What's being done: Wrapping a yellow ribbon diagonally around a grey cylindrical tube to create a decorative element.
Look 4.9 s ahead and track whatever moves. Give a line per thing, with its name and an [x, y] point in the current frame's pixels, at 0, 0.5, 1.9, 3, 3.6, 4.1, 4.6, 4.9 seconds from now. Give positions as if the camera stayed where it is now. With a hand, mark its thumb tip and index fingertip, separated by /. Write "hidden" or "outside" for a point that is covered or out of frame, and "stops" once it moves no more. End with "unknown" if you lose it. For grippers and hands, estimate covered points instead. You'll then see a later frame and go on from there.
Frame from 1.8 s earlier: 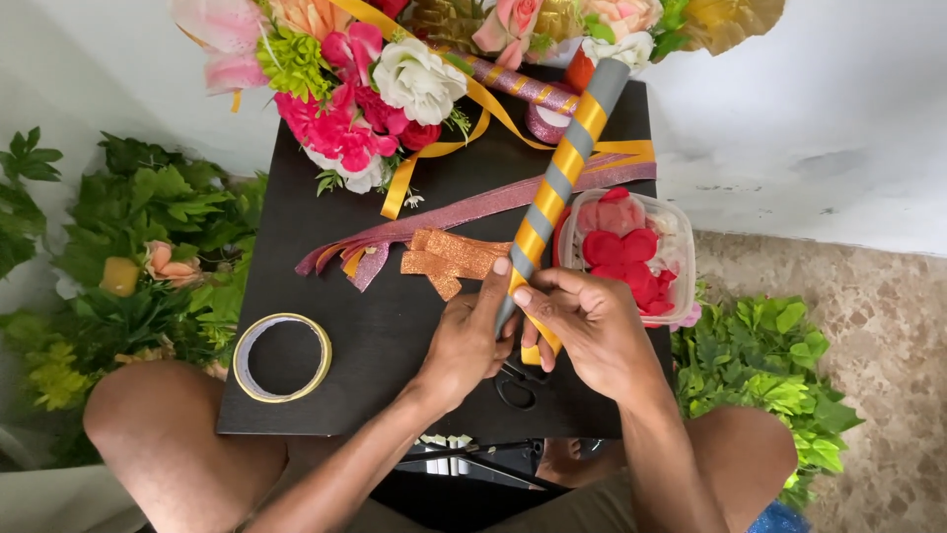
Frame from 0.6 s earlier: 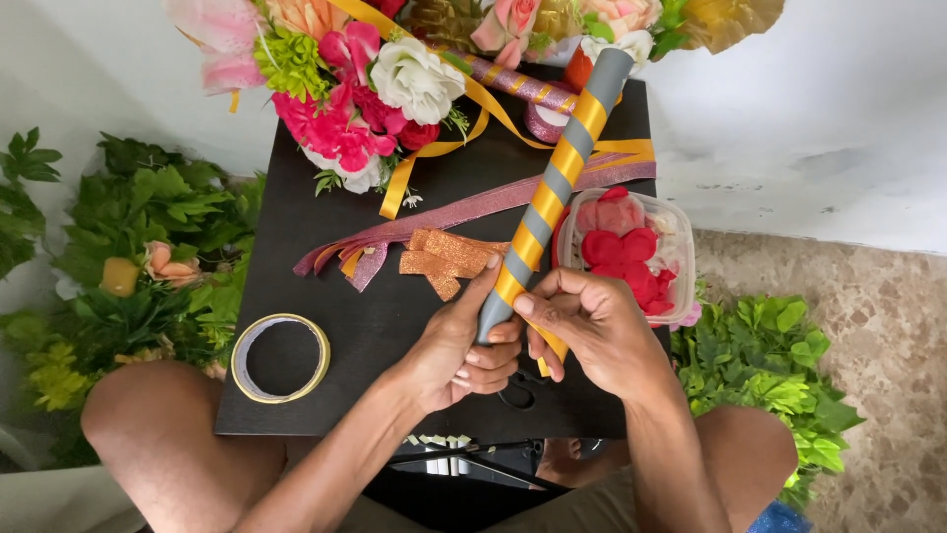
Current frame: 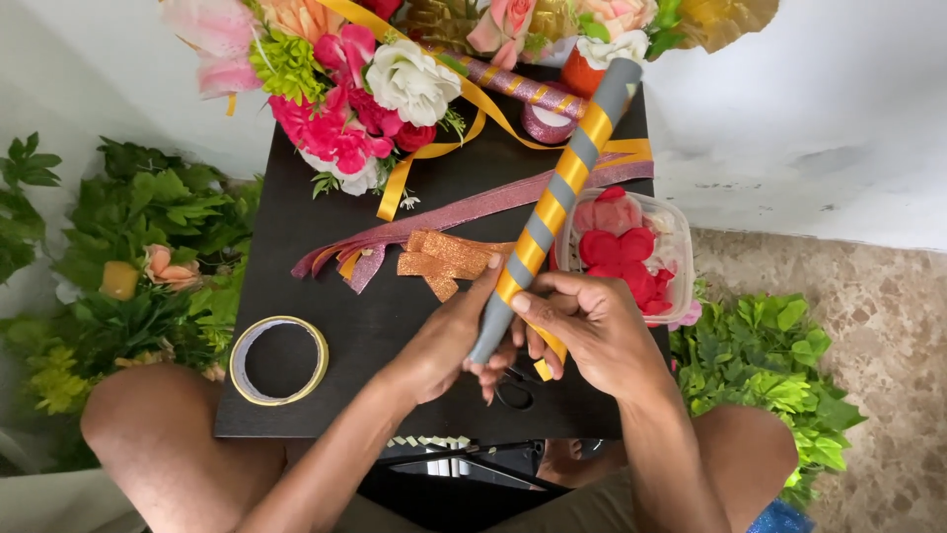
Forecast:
grey cylindrical tube: [550, 212] [547, 207] [554, 199] [536, 189] [542, 188] [559, 200] [542, 210] [520, 227]
yellow satin ribbon strip: [549, 215] [544, 213] [545, 218] [530, 200] [535, 204] [548, 222] [532, 237] [517, 247]
left hand: [498, 251]/[516, 340] [507, 267]/[514, 343] [493, 257]/[488, 340] [484, 248]/[492, 325] [484, 244]/[488, 326] [497, 259]/[493, 345] [512, 315]/[517, 294] [515, 332]/[518, 317]
right hand: [514, 304]/[506, 308] [515, 300]/[508, 302] [510, 313]/[506, 310] [512, 302]/[510, 305] [511, 304]/[512, 316] [514, 318]/[510, 322] [515, 335]/[514, 337] [516, 346]/[510, 345]

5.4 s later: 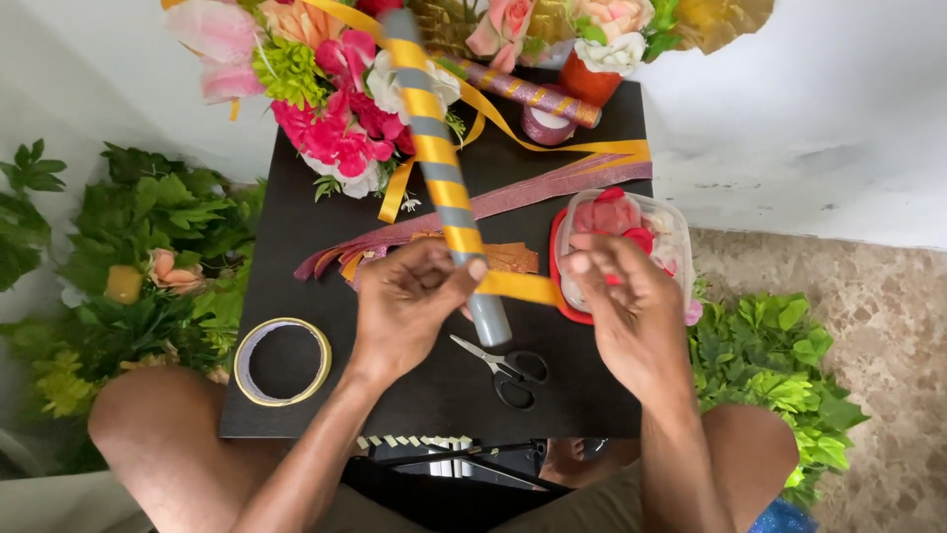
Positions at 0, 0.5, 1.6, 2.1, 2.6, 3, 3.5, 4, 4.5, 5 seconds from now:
grey cylindrical tube: [444, 181] [401, 176] [423, 251] [416, 257] [411, 264] [419, 265] [408, 269] [416, 268] [400, 272] [398, 271]
yellow satin ribbon strip: [450, 195] [426, 210] [441, 255] [440, 261] [439, 268] [443, 269] [436, 271] [445, 270] [406, 272] [401, 271]
left hand: [482, 269]/[475, 259] [483, 272]/[467, 253] [472, 239]/[490, 261] [481, 245]/[488, 262] [490, 255]/[480, 258] [501, 253]/[499, 255] [499, 261]/[494, 253] [501, 258]/[502, 251] [504, 270]/[500, 263] [508, 270]/[504, 269]
right hand: [576, 266]/[569, 248] [499, 294]/[482, 290] [514, 286]/[518, 256] [531, 281]/[525, 264] [525, 280]/[518, 265] [531, 278]/[524, 261] [526, 274]/[518, 260] [528, 283]/[527, 262] [531, 278]/[521, 272] [523, 283]/[512, 278]

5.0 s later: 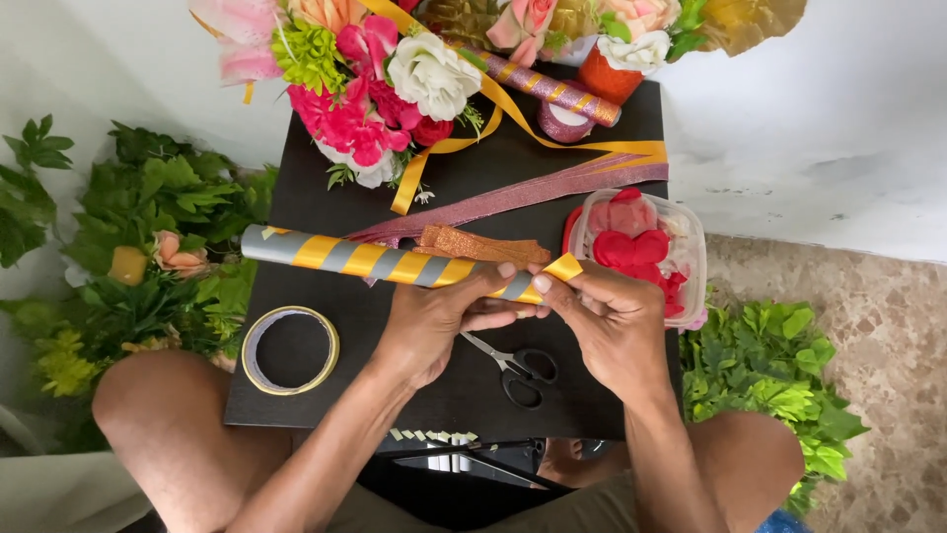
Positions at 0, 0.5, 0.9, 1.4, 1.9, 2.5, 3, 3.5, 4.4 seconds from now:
grey cylindrical tube: [411, 268] [414, 271] [410, 273] [402, 265] [399, 266] [396, 272] [402, 269] [393, 270] [385, 279]
left hand: [524, 271]/[518, 269] [522, 263]/[525, 261] [518, 263]/[503, 264] [517, 261]/[497, 265] [522, 266]/[503, 267] [520, 286]/[516, 271] [527, 270]/[512, 267] [524, 278]/[518, 269] [519, 313]/[521, 271]
right hand: [537, 284]/[526, 280] [544, 276]/[539, 273] [539, 283]/[534, 274] [540, 277]/[533, 273] [543, 274]/[533, 271] [543, 288]/[532, 277] [542, 287]/[531, 274] [542, 284]/[531, 272] [541, 303]/[534, 274]

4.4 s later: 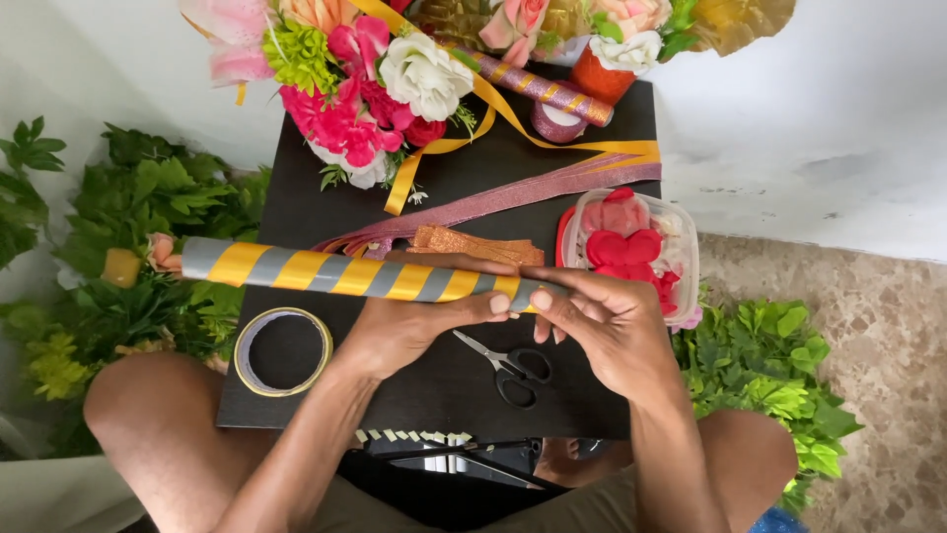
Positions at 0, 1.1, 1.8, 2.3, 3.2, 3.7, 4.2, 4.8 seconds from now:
grey cylindrical tube: [379, 278] [373, 320] [383, 318] [371, 310] [383, 315] stops
yellow satin ribbon strip: [405, 283] [353, 320] [355, 317] [371, 310] [383, 315] stops
small piece of tape: hidden hidden hidden [473, 436] [469, 437] [492, 439] [528, 337] [517, 333]
left hand: [513, 311]/[515, 269] [504, 333]/[492, 300] [499, 347]/[500, 314] [489, 318]/[477, 307] [502, 326]/[476, 325] [504, 332]/[495, 305] [506, 339]/[485, 334] [496, 339]/[486, 327]
right hand: [535, 302]/[528, 272] [514, 325]/[506, 292] [523, 322]/[519, 291] [479, 450]/[474, 446] [475, 441]/[470, 450] [496, 449]/[495, 446] [536, 340]/[534, 335] [521, 332]/[528, 331]

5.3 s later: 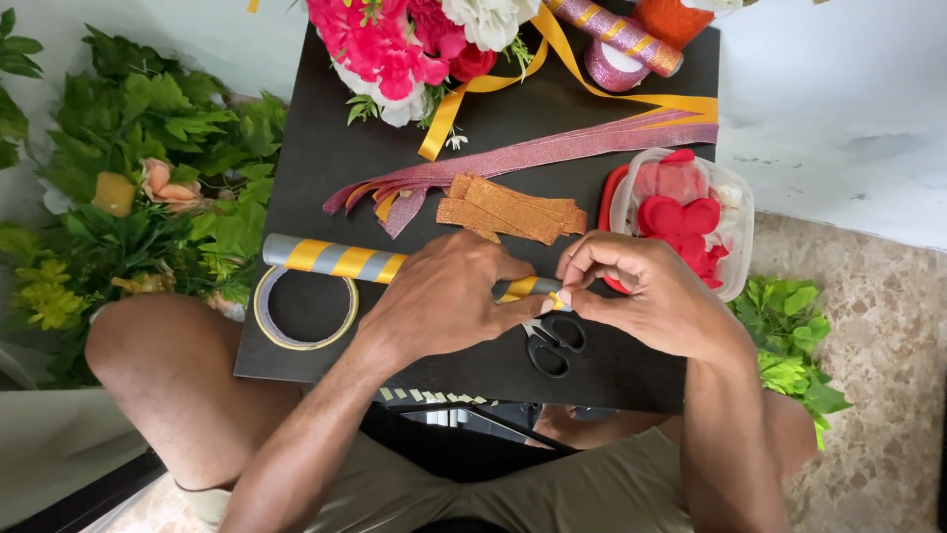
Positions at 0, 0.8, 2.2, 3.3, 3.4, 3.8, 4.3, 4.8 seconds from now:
grey cylindrical tube: [422, 272] [412, 273] [413, 272] [410, 272] [410, 274] [411, 276] [426, 261] [345, 208]
yellow satin ribbon strip: [422, 272] [400, 271] [396, 271] [393, 272] [393, 274] [394, 275] [412, 259] [335, 201]
small piece of tape: [561, 301] [564, 290] [568, 282] [565, 284] [565, 285] [570, 289] hidden hidden
left hand: [538, 303]/[531, 286] [541, 305]/[532, 277] [547, 298]/[538, 267] [546, 297]/[541, 264] [548, 299]/[540, 265] [550, 301]/[543, 267] [581, 320]/[577, 247] [198, 111]/[258, 107]
right hand: [568, 302]/[573, 299] [568, 297]/[573, 281] [568, 274]/[555, 272] [566, 283]/[550, 274] [565, 280]/[550, 276] [567, 273]/[558, 280] [593, 281]/[574, 304] [504, 324]/[488, 273]

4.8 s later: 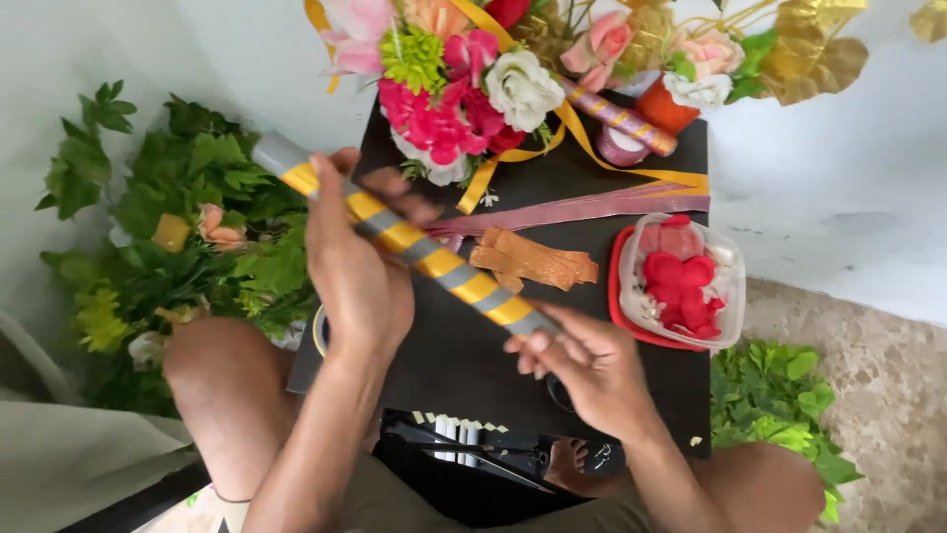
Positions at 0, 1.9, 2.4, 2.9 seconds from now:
grey cylindrical tube: [410, 243] [432, 315] [520, 378] [538, 390]
yellow satin ribbon strip: [402, 237] [432, 312] [524, 372] [534, 396]
pink glitter ribbon strip: [559, 210] [845, 128] hidden hidden
left hand: [319, 164]/[356, 163] [457, 178]/[473, 253] [575, 259]/[594, 315] [632, 322]/[618, 351]
right hand: [532, 349]/[518, 306] outside/[940, 2] unknown

